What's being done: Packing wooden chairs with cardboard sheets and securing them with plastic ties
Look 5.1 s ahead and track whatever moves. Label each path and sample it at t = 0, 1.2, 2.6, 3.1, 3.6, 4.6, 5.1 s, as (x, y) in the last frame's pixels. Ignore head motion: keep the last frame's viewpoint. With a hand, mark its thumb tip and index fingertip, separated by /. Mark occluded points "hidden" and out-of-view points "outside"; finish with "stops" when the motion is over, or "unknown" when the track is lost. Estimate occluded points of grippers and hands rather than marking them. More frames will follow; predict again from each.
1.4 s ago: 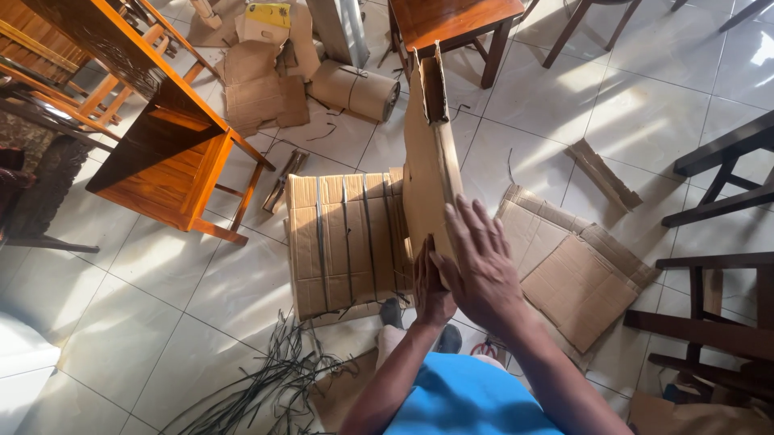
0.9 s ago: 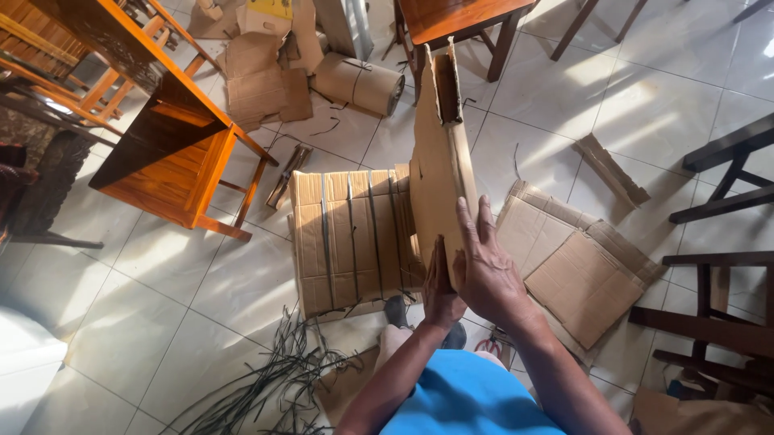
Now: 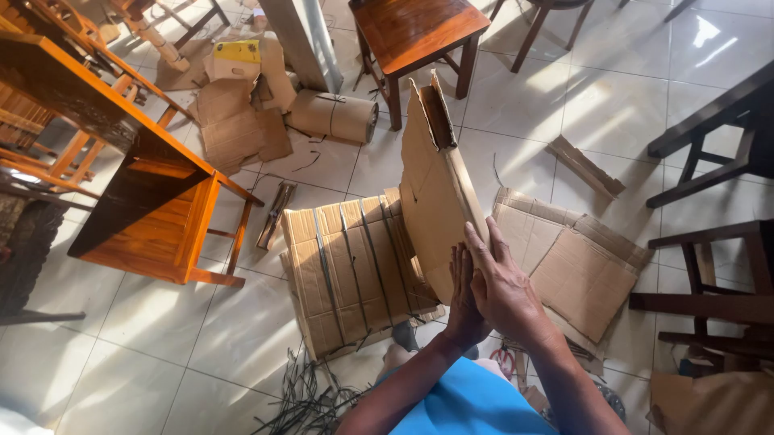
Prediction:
folded cardboard backrest cover: (438, 199) (442, 211) (433, 167) stops
left hand: (499, 292)/(478, 252) (511, 308)/(471, 257) (487, 370)/(469, 347) (420, 408)/(410, 399) outside outside outside
right hand: (483, 279)/(469, 224) (492, 267)/(490, 242) (524, 352)/(528, 297) (487, 349)/(473, 318) (419, 363)/(415, 350) (340, 357)/(341, 351) (293, 384)/(298, 380)

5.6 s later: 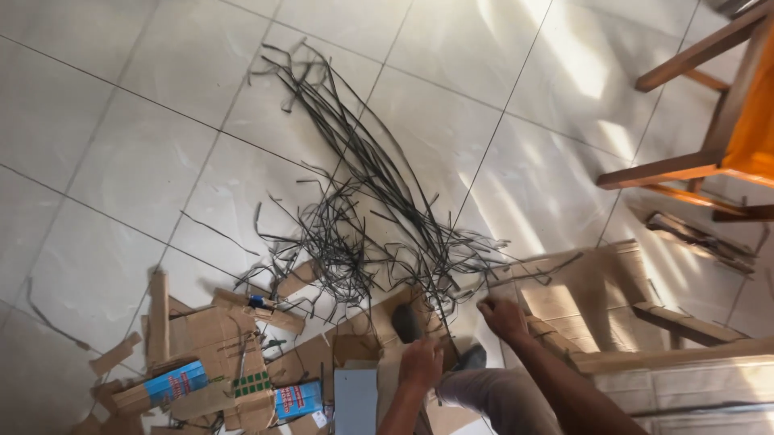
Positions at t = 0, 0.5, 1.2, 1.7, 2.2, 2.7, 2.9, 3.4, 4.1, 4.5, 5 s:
bunch of black plastic ties: hidden (438, 239) (437, 219) (451, 246) (491, 304) (683, 407) (762, 434) outside outside outside outside
left hand: (439, 353)/(437, 344) (450, 277)/(445, 270) (457, 273)/(450, 265) (463, 235)/(449, 238) (456, 247)/(468, 260) (675, 178)/(676, 203) outside outside outside outside outside
right hand: (481, 306)/(483, 309) (438, 238)/(442, 235) (435, 218)/(439, 216) (450, 258)/(454, 256) (523, 366)/(523, 361) outside outside outside outside outside outside

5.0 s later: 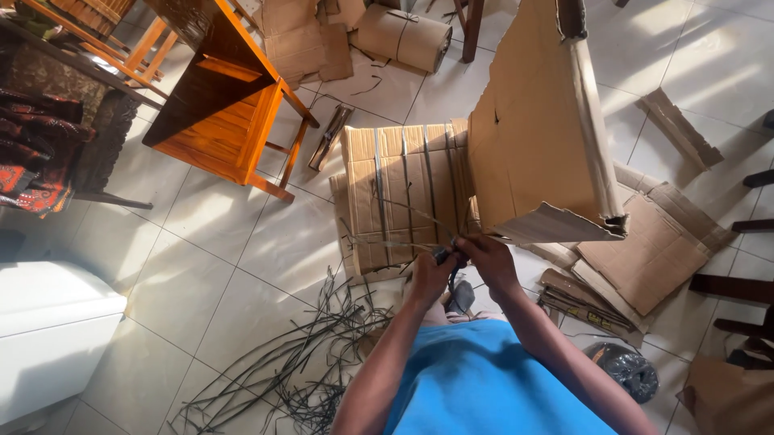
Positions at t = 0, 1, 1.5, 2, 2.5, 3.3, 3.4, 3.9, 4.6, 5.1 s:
bunch of black plastic ties: (443, 254) (423, 32) (414, 189) (415, 208) (426, 185) stops
single black plastic tie: hidden (473, 278) (474, 267) (489, 276) (510, 256) (519, 250) (506, 236) (547, 150) outside outside
left hand: (459, 247)/(452, 265) outside (425, 186)/(413, 203) (410, 233)/(400, 238) (495, 252)/(492, 258) (465, 223)/(472, 241) (409, 192)/(423, 206) (380, 127)/(398, 139) (435, 9)/(461, 11) (473, 20)/(491, 32)
right hand: (457, 240)/(458, 241) (483, 295)/(478, 299) (486, 284)/(484, 289) (502, 294)/(498, 300) (530, 259)/(529, 273) (576, 286)/(565, 298) (608, 293)/(592, 301) (692, 217)/(671, 216) (650, 51)/(643, 49) (606, 9)/(598, 16)

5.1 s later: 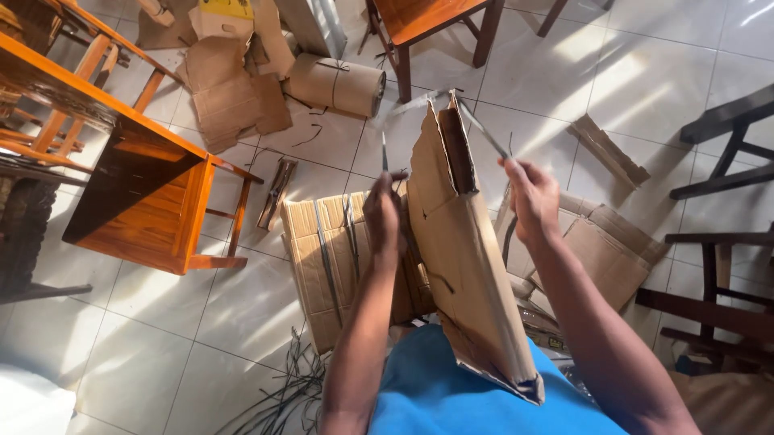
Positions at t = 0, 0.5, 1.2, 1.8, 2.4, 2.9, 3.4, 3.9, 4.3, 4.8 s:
folded cardboard backrest cover: (466, 260) (466, 260) (466, 260) (466, 260) (469, 255) (463, 243) (471, 251) stops
single black plastic tie: (423, 101) (429, 202) (435, 241) (441, 240) (445, 253) (449, 258) (454, 273) (468, 303) (471, 309) (470, 315)
left hand: (384, 171)/(406, 175) (429, 278)/(444, 273) (440, 340)/(446, 350) (458, 313)/(467, 324) (455, 325)/(469, 336) (471, 348)/(482, 365) (478, 358)/(488, 374) (486, 370)/(496, 384) (490, 369)/(496, 380) (495, 384)/(506, 399)
right hand: (510, 161)/(504, 162) (503, 245)/(491, 237) (516, 289)/(503, 278) (512, 374)/(515, 345) (488, 374)/(501, 403) (513, 380)/(512, 395) (521, 408)/(516, 398) (528, 429)/(527, 427) outside outside

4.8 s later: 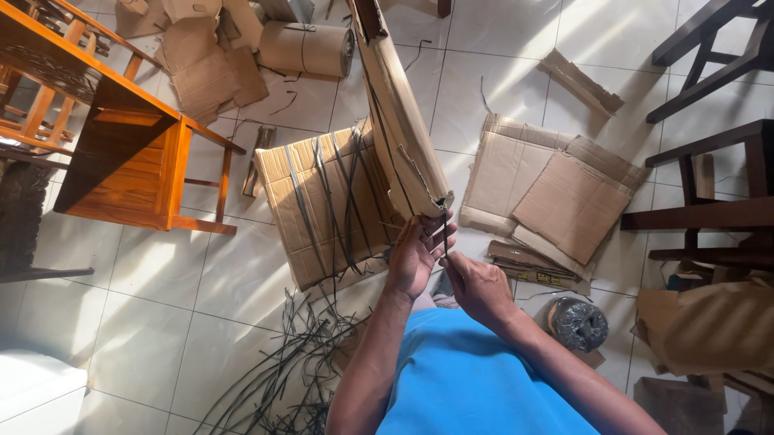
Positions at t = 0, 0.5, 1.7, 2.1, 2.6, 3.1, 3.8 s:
single black plastic tie: (388, 151) (392, 150) (394, 148) (392, 150) (399, 149) stops
left hand: (419, 215)/(429, 225) (434, 232)/(448, 234) (439, 232)/(447, 239) (441, 231)/(448, 238) (441, 233)/(446, 229) (441, 217)/(449, 224) (439, 226)/(447, 230)
right hand: (447, 265)/(449, 267) (444, 258)/(452, 266) (434, 221)/(436, 220) (437, 223)/(441, 218) (441, 229)/(439, 223) (451, 239)/(446, 232) (462, 237)/(445, 220)

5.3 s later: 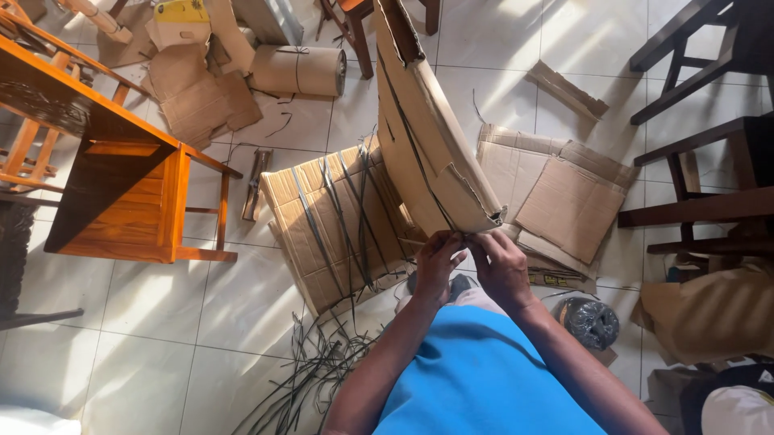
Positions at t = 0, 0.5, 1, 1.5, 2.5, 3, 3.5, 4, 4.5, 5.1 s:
single black plastic tie: (422, 169) (421, 167) (424, 169) (425, 167) (424, 163) (427, 161) (429, 166) (431, 165) (437, 167) (440, 162)
left hand: (457, 234)/(459, 237) (454, 241)/(453, 241) (462, 246)/(461, 237) (465, 242)/(461, 255) (449, 247)/(447, 259) (447, 246)/(444, 256) (468, 248)/(456, 233) (471, 233)/(468, 239) (477, 240)/(485, 241) (470, 228)/(481, 233)
right hand: (467, 241)/(467, 239) (465, 241)/(461, 239) (466, 242)/(463, 239) (475, 250)/(473, 243) (476, 255)/(475, 253) (496, 235)/(501, 242) (493, 240)/(490, 241) (485, 237)/(487, 240) (493, 237)/(500, 236) (502, 237)/(504, 239)

